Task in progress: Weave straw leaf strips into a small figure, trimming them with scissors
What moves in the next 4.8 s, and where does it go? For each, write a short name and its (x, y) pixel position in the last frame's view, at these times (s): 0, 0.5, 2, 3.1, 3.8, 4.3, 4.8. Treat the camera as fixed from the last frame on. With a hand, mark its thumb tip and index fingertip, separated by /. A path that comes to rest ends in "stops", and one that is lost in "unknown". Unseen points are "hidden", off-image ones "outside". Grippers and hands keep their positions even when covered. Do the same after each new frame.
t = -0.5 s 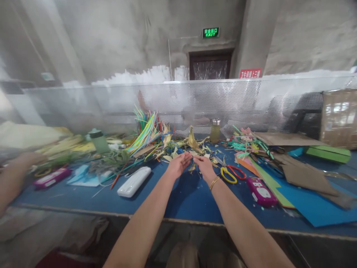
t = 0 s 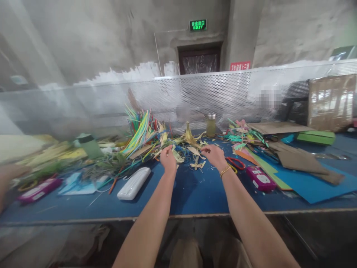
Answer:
small woven straw figure: (201, 151) (199, 158) (193, 156) (192, 153) (192, 156) (200, 150) (194, 152)
left hand: (171, 150)/(172, 146) (181, 156)/(182, 147) (198, 161)/(195, 161) (196, 157)/(196, 156) (195, 157)/(194, 156) (201, 167)/(201, 166) (195, 154)/(194, 154)
right hand: (203, 153)/(201, 152) (199, 162)/(200, 163) (195, 154)/(198, 157) (193, 152)/(195, 156) (191, 154)/(192, 154) (199, 146)/(202, 149) (193, 151)/(195, 151)

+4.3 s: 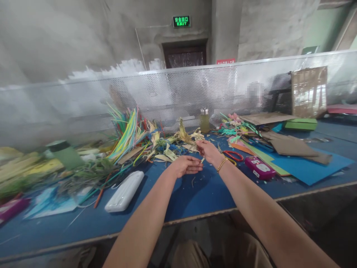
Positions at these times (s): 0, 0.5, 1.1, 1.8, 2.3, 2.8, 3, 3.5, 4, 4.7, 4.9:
small woven straw figure: (197, 145) (191, 148) (188, 152) (188, 147) (188, 150) (186, 150) stops
left hand: (201, 163)/(200, 162) (192, 150)/(191, 151) (194, 156)/(190, 157) (185, 150)/(186, 149) (189, 151)/(186, 150) (188, 147)/(187, 148) (188, 148)/(187, 148) (188, 147)/(187, 148) (185, 147)/(184, 149) stops
right hand: (195, 141)/(198, 145) (190, 147)/(192, 148) (186, 152)/(189, 153) (191, 147)/(192, 150) (187, 151)/(190, 152) (186, 152)/(191, 154) (186, 154)/(190, 155) (184, 155)/(189, 159) stops

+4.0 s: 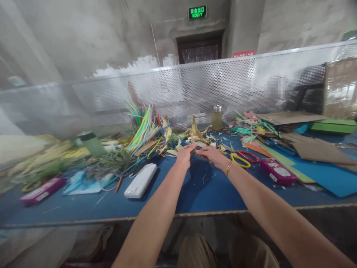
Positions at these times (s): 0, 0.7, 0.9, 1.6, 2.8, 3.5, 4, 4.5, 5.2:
small woven straw figure: (197, 147) (196, 149) (196, 149) (198, 148) (203, 146) (218, 140) (221, 133) hidden hidden
left hand: (197, 143)/(196, 146) (198, 145)/(195, 146) (197, 144)/(194, 146) (200, 145)/(197, 146) (205, 152)/(201, 149) (200, 151)/(200, 149) (202, 151)/(204, 150) (204, 152)/(206, 153) (203, 150)/(203, 146)
right hand: (196, 152)/(198, 156) (196, 154)/(199, 156) (196, 153)/(199, 156) (198, 150)/(199, 153) (203, 144)/(203, 147) (216, 138)/(216, 140) (220, 129)/(221, 130) unknown

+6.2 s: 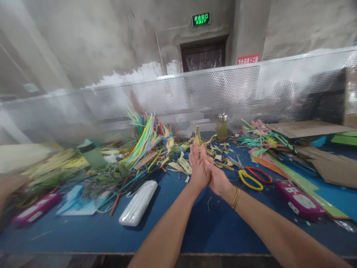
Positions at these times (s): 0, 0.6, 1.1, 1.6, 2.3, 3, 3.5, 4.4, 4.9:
left hand: (211, 159)/(206, 147) (255, 200)/(238, 167) (176, 151)/(194, 149) (213, 173)/(214, 162) (207, 165)/(208, 169) (208, 166)/(209, 170) stops
right hand: (206, 158)/(193, 154) (233, 145)/(214, 140) (188, 187)/(183, 177) (192, 185)/(179, 174) (194, 193)/(182, 182) (194, 193)/(189, 183) (194, 194)/(189, 183) (195, 194)/(189, 182) (194, 193)/(189, 180)

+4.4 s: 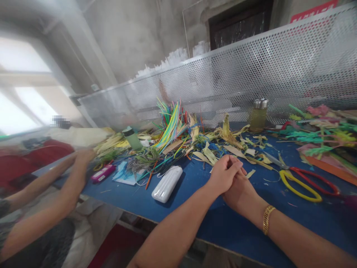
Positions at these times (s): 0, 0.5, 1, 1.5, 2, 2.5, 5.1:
dried yellow corn husk bundle: (229, 136) (229, 136) (229, 136) (229, 136) (229, 136) (232, 134) (243, 141)
left hand: (241, 163)/(241, 167) (242, 164)/(241, 167) (235, 157)/(236, 158) (211, 145)/(206, 139) (200, 152)/(197, 149) (229, 133)/(229, 130) (239, 146)/(241, 150)
right hand: (220, 187)/(215, 174) (220, 186)/(214, 172) (218, 187)/(217, 179) (217, 188)/(222, 184) (217, 189)/(222, 185) (218, 189)/(223, 186) (235, 155)/(238, 146)

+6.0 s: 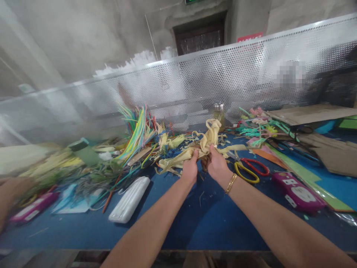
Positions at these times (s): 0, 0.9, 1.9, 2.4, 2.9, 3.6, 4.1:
dried yellow corn husk bundle: (205, 144) (193, 152) (187, 152) (208, 138) (222, 140) (206, 137) (212, 143)
left hand: (198, 150)/(197, 149) (189, 143)/(187, 142) (147, 133)/(155, 140) (180, 140)/(178, 141) (210, 167)/(208, 173) (190, 143)/(188, 139) (206, 159)/(209, 153)
right hand: (209, 145)/(204, 144) (199, 148)/(194, 156) (196, 152)/(197, 157) unknown

